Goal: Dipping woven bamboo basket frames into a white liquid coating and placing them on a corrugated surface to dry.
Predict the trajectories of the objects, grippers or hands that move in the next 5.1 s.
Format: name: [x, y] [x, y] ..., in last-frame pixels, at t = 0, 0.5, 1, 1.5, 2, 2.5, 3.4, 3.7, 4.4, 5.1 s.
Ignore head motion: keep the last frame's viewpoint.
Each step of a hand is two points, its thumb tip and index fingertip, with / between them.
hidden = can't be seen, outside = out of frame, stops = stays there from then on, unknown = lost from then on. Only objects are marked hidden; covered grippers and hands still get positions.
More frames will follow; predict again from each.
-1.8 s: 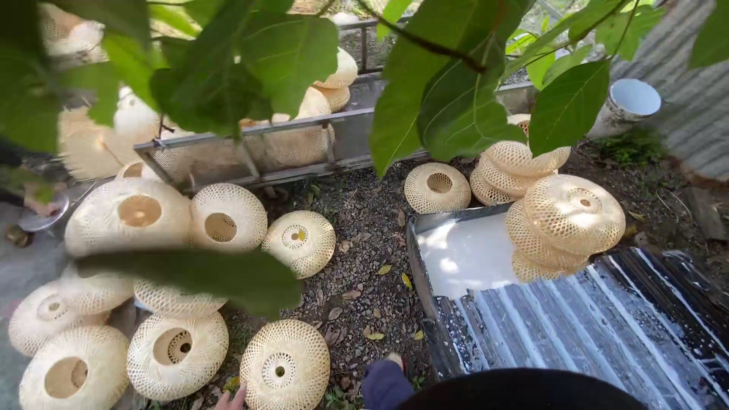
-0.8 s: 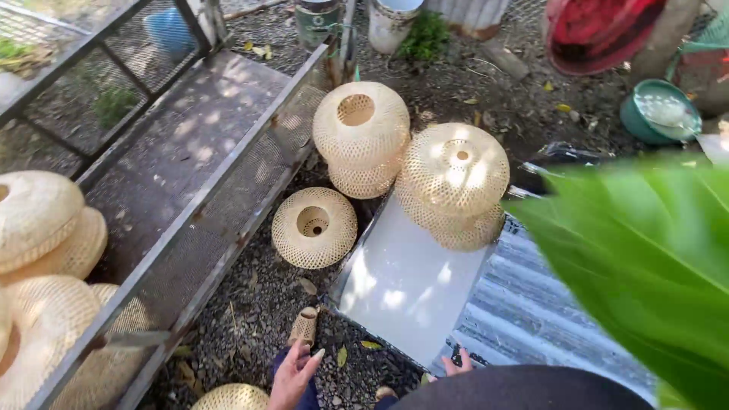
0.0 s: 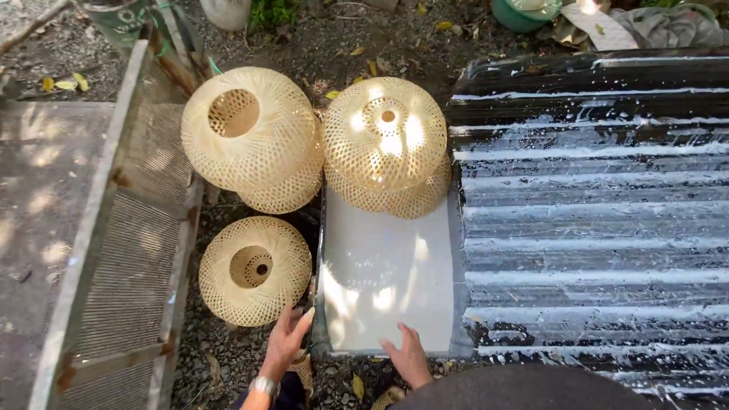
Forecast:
woven bamboo basket frame: [385, 132] [385, 132] [392, 164] [399, 275] [394, 274] [393, 279] [404, 259] [412, 257] [395, 267] [380, 280]
left hand: [311, 312]/[289, 294] [357, 184]/[336, 184] [359, 210]/[334, 197] [350, 268]/[346, 262] [360, 256]/[351, 249] [356, 261]/[355, 250] [368, 236]/[358, 228] [375, 232]/[361, 222] [351, 257]/[351, 243] [345, 265]/[347, 275]
right hand: [384, 334]/[403, 317] [426, 199]/[447, 198] [413, 231]/[433, 219] [441, 300]/[452, 298] [428, 286]/[447, 283] [425, 287]/[444, 286] [454, 287]/[443, 277] [445, 291]/[459, 282] [440, 283]/[431, 285] [426, 286]/[435, 283]

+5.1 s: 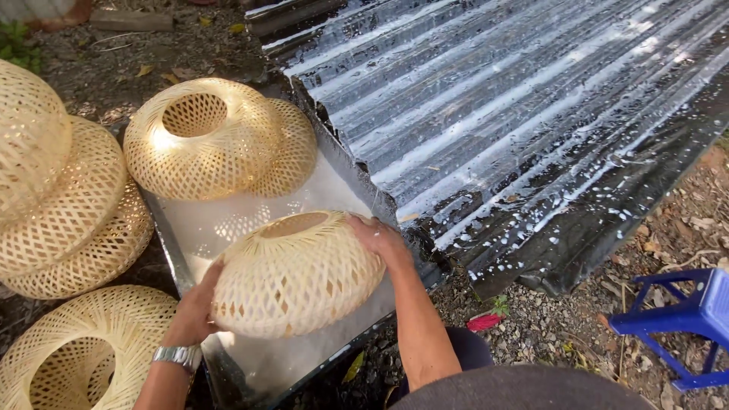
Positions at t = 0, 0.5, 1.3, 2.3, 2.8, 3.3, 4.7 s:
woven bamboo basket frame: [297, 273] [279, 174] [519, 111] hidden hidden hidden hidden
woven bamboo basket frame: [203, 138] [203, 138] [203, 138] [203, 138] [173, 146] [224, 202] [301, 298]
left hand: [215, 262]/[235, 283] [189, 232]/[204, 221] [340, 196]/[327, 175] [268, 205]/[239, 174] [238, 209]/[218, 142] [274, 244]/[261, 226] [251, 273]/[228, 288]
right hand: [347, 216]/[361, 218] [340, 98]/[366, 81] [447, 168]/[443, 128] [450, 195]/[458, 164] [450, 211]/[453, 170] [451, 211]/[455, 171] [343, 259]/[369, 243]

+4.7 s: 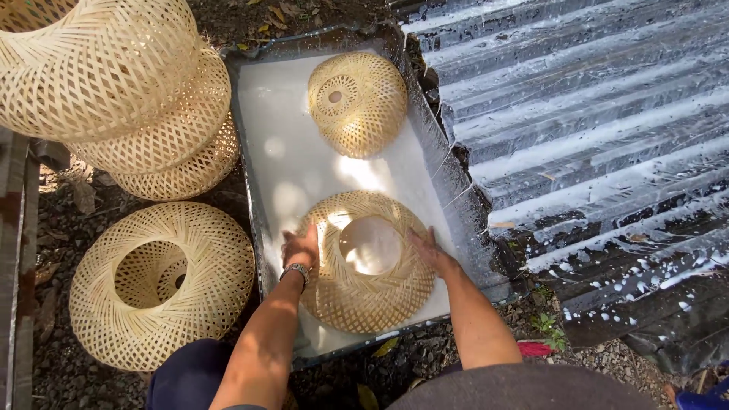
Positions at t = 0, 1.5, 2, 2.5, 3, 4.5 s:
woven bamboo basket frame: [366, 262] [393, 238] [364, 247] [352, 254] [348, 235] outside
left hand: [312, 223]/[287, 231] [428, 255]/[434, 233] [301, 237]/[295, 259] [305, 245]/[305, 264] [278, 261]/[286, 244] [310, 207]/[293, 186]
right hand: [402, 234]/[429, 226] [468, 202]/[439, 206] [417, 228]/[418, 233] [403, 213]/[419, 225] [366, 160]/[388, 148] [507, 135]/[519, 115]

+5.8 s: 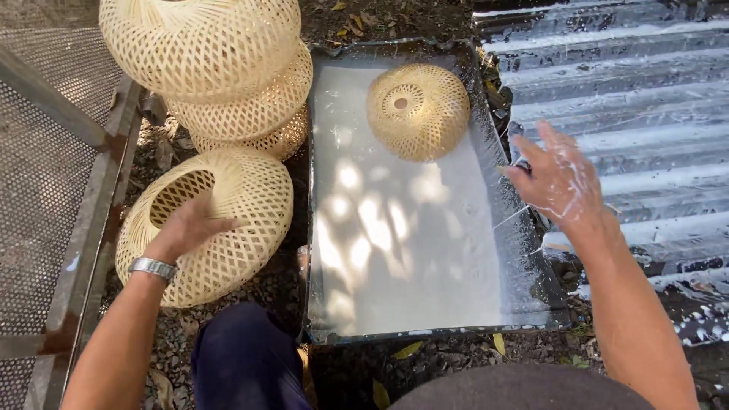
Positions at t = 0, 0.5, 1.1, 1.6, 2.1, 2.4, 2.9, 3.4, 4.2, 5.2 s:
woven bamboo basket frame: [205, 225] [382, 215] [426, 224] [417, 245] [414, 249] [424, 226] [464, 218] [457, 226] [420, 243] [443, 187]
left hand: [245, 225]/[223, 220] [391, 292]/[397, 217] [394, 191]/[369, 172] [375, 213]/[350, 199] [352, 190]/[350, 202] [380, 160]/[371, 145] [421, 192]/[420, 189] [455, 204]/[437, 204] [372, 213]/[356, 233] [361, 167]/[342, 163]
right hand: [505, 173]/[519, 141] [443, 177]/[460, 152] [451, 219]/[476, 203] [444, 233]/[469, 221] [445, 232]/[438, 245] [462, 218]/[441, 233] [503, 174]/[489, 173] [511, 206]/[491, 198] [467, 225]/[478, 235] [490, 137]/[489, 150]

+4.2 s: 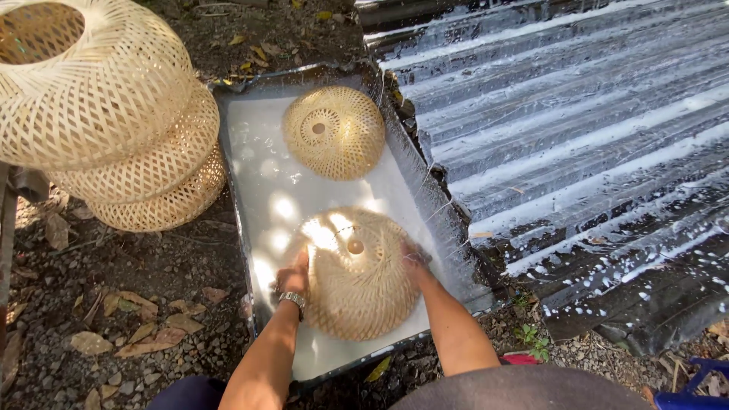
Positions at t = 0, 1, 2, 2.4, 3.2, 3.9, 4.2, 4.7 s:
woven bamboo basket frame: [357, 273] [335, 215] outside outside stops
small woven bamboo basket frame: [334, 132] [334, 132] [334, 132] [334, 132] [334, 132] [321, 125] [312, 127] [301, 145]
left hand: [306, 251]/[294, 275] [268, 220]/[250, 218] [354, 227]/[343, 209] [328, 249]/[315, 237] [349, 196]/[331, 175] [300, 170]/[312, 172] [291, 164]/[301, 168] [295, 174]/[286, 191]
right hand: [401, 238]/[414, 243] [393, 158]/[398, 168] [635, 158]/[618, 127] [555, 198]/[565, 182] [487, 242]/[494, 192] [483, 239]/[487, 189] [484, 243]/[488, 191] [484, 249]/[486, 196]

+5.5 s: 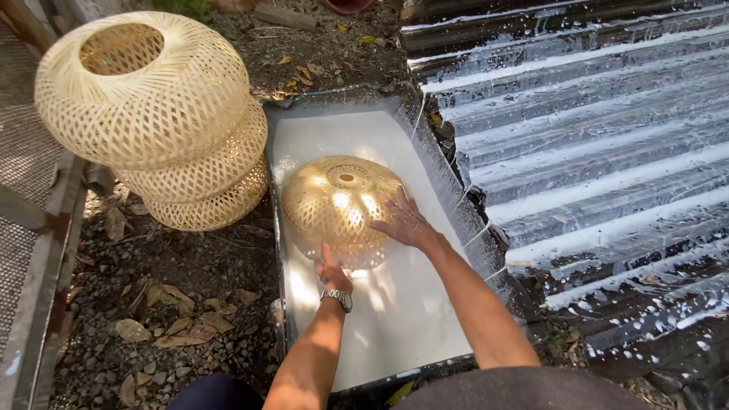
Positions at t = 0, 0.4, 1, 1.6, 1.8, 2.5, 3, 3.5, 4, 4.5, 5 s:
small woven bamboo basket frame: [345, 208] [347, 212] [351, 192] [421, 226] [422, 237] [385, 234] [386, 252] [388, 269] [419, 226] [684, 90] [707, 164]
left hand: [323, 245]/[321, 250] [296, 240]/[307, 246] [349, 218]/[308, 208] [393, 269]/[371, 258] [363, 254]/[377, 259] [329, 229]/[317, 236] [333, 254]/[329, 259] [331, 268]/[311, 254] [349, 192]/[338, 164] [589, 226]/[601, 127] [568, 222]/[617, 213]
right hand: [371, 229]/[384, 196] [348, 242]/[364, 220] [370, 235]/[375, 223] [434, 226]/[467, 208] [425, 250]/[467, 237] [424, 268]/[445, 266] [371, 276]/[385, 238] [372, 257]/[385, 238] [426, 165]/[410, 175] outside/[679, 81] [723, 211]/outside

